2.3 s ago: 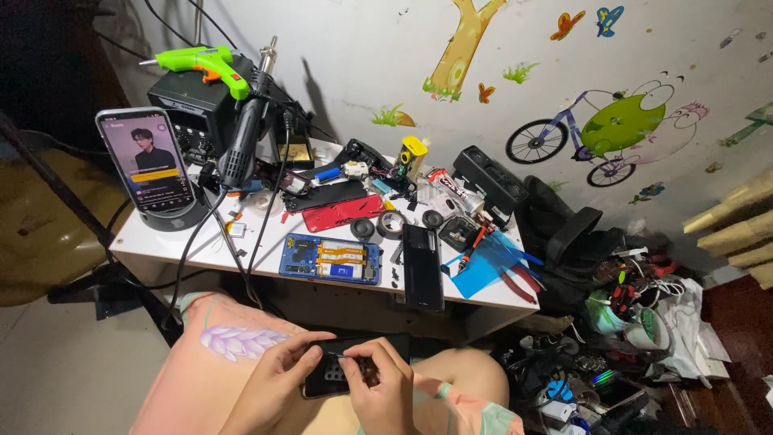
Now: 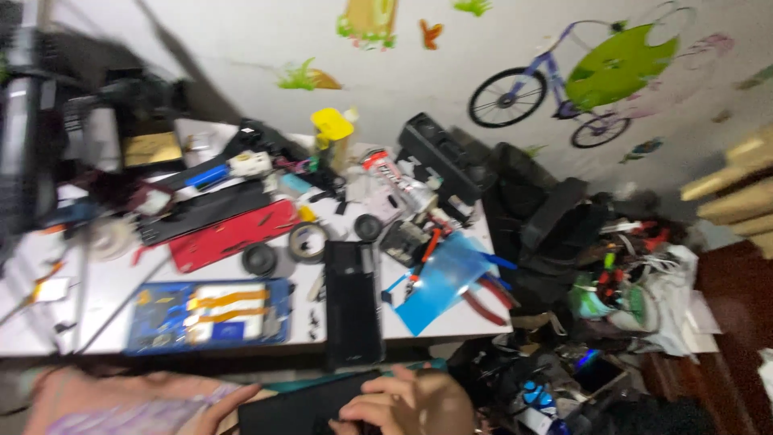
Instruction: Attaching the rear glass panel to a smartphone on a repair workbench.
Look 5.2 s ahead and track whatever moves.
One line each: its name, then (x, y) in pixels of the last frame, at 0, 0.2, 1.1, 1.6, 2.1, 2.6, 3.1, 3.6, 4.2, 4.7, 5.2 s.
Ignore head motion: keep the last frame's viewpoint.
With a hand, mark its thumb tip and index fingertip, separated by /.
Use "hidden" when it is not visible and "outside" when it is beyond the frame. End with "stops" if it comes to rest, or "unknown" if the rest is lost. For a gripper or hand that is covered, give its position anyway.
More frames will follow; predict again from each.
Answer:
black smartphone with blue camera strip: (308, 411) (310, 427) outside stops
left hand: (255, 431)/(259, 386) outside/(256, 399) outside/(262, 410) outside/(261, 410) outside/(262, 410) outside/(259, 410) outside/(256, 401) outside/(255, 400) outside/(255, 402) outside/(255, 402) outside/(254, 403)
right hand: (385, 413)/(373, 392) outside outside outside outside outside outside outside stops

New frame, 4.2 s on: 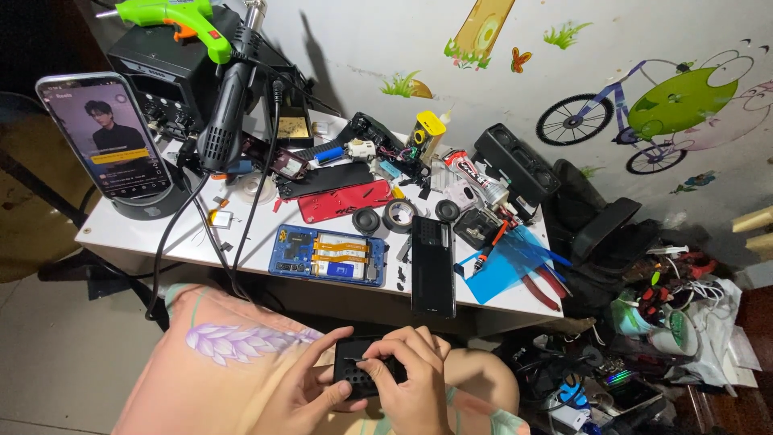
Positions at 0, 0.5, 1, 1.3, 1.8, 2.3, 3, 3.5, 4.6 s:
left hand: (350, 381)/(351, 331) (351, 380)/(350, 331) (351, 379)/(350, 331) (351, 378)/(350, 332) (351, 380)/(349, 338) (346, 374)/(345, 343) (337, 368)/(338, 356) (337, 366)/(329, 356) (341, 380)/(347, 385)
right hand: (361, 355)/(367, 360) (360, 354)/(366, 360) (359, 355)/(365, 361) (359, 355)/(364, 361) (357, 355)/(363, 362) (352, 360)/(359, 368) (357, 361)/(361, 370) (354, 366)/(366, 368) (359, 382)/(397, 319)

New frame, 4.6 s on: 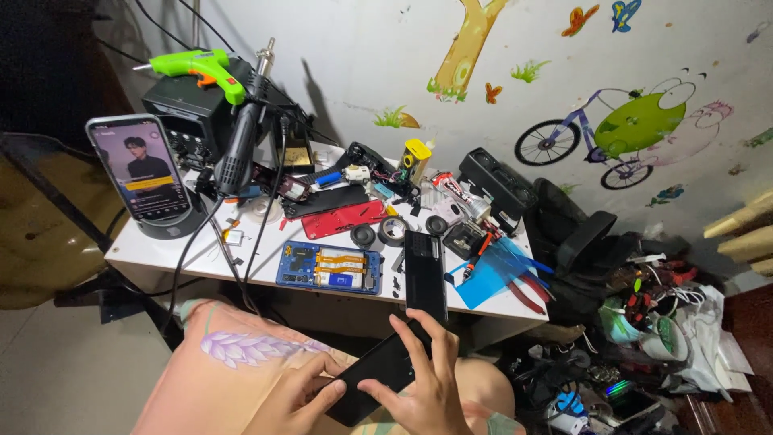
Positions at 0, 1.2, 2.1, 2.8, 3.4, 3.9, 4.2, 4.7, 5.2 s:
black smartphone with blue camera strip: (379, 376) (372, 349) (350, 321) (344, 327) (333, 335) (323, 344) (319, 348) (324, 352) (323, 356)
small black suction-cup pad: hidden hidden (350, 358) (343, 354) (332, 361) (328, 371) (323, 378) (326, 381) (329, 381)
left hand: (344, 379)/(349, 384) (341, 372)/(346, 364) (330, 359)/(329, 357) (326, 365)/(329, 337) (315, 368)/(320, 352) (320, 356)/(321, 336) (317, 353)/(317, 335) (318, 352)/(320, 350) (293, 344)/(322, 322)
right hand: (360, 380)/(393, 319) (351, 367)/(354, 276) (362, 329)/(360, 328) (352, 331)/(352, 330) (342, 339)/(344, 336) (333, 345)/(358, 311) (326, 352)/(337, 322) (333, 352)/(335, 349) (344, 341)/(330, 357)

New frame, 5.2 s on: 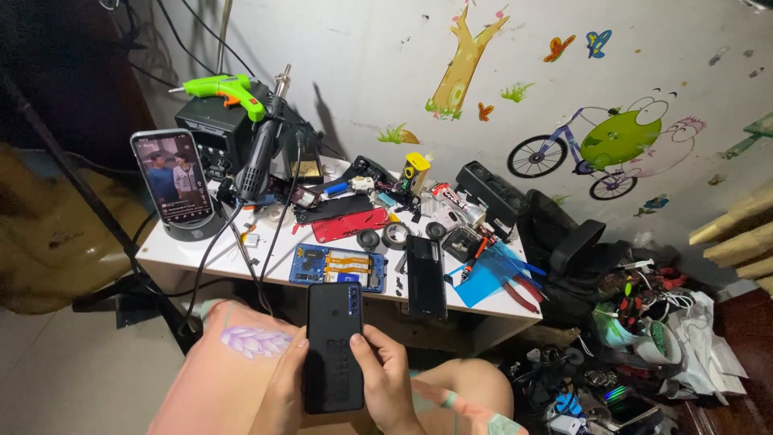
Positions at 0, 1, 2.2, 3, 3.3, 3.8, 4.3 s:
black smartphone with blue camera strip: (333, 347) (348, 335) (358, 329) (333, 331) (328, 331) (334, 333) (337, 342)
small black suction-cup pad: (339, 370) (346, 359) (339, 392) (335, 345) (332, 347) (345, 345) (362, 349)
left hand: (307, 335)/(332, 318) (329, 357)/(330, 324) (325, 393)/(325, 395) (319, 352)/(313, 349) (318, 356)/(305, 344) (330, 357)/(305, 326) (323, 384)/(313, 352)
right hand: (353, 333)/(340, 348) (364, 330)/(357, 342) (377, 326)/(382, 316) (345, 353)/(332, 325) (327, 359)/(326, 325) (348, 347)/(332, 334) (344, 342)/(337, 342)

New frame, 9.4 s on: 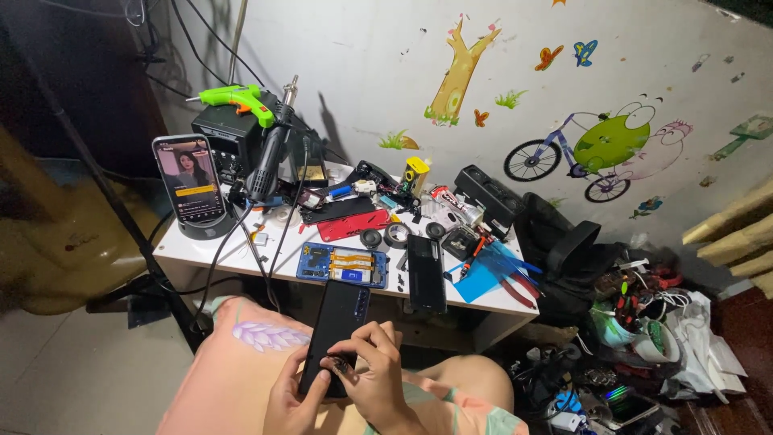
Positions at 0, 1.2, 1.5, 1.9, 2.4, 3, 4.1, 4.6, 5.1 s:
small black suction-cup pad: (343, 366) (343, 350) (347, 346) (349, 344) (355, 341) (340, 353) (342, 360) (339, 364) (338, 366)
right hand: (320, 355)/(329, 350) (322, 355)/(336, 343) (327, 352)/(333, 337) (343, 347)/(340, 333) (345, 336)/(350, 331) (334, 352)/(341, 340) (343, 355)/(333, 349) (346, 357)/(332, 350) (339, 357)/(333, 353)

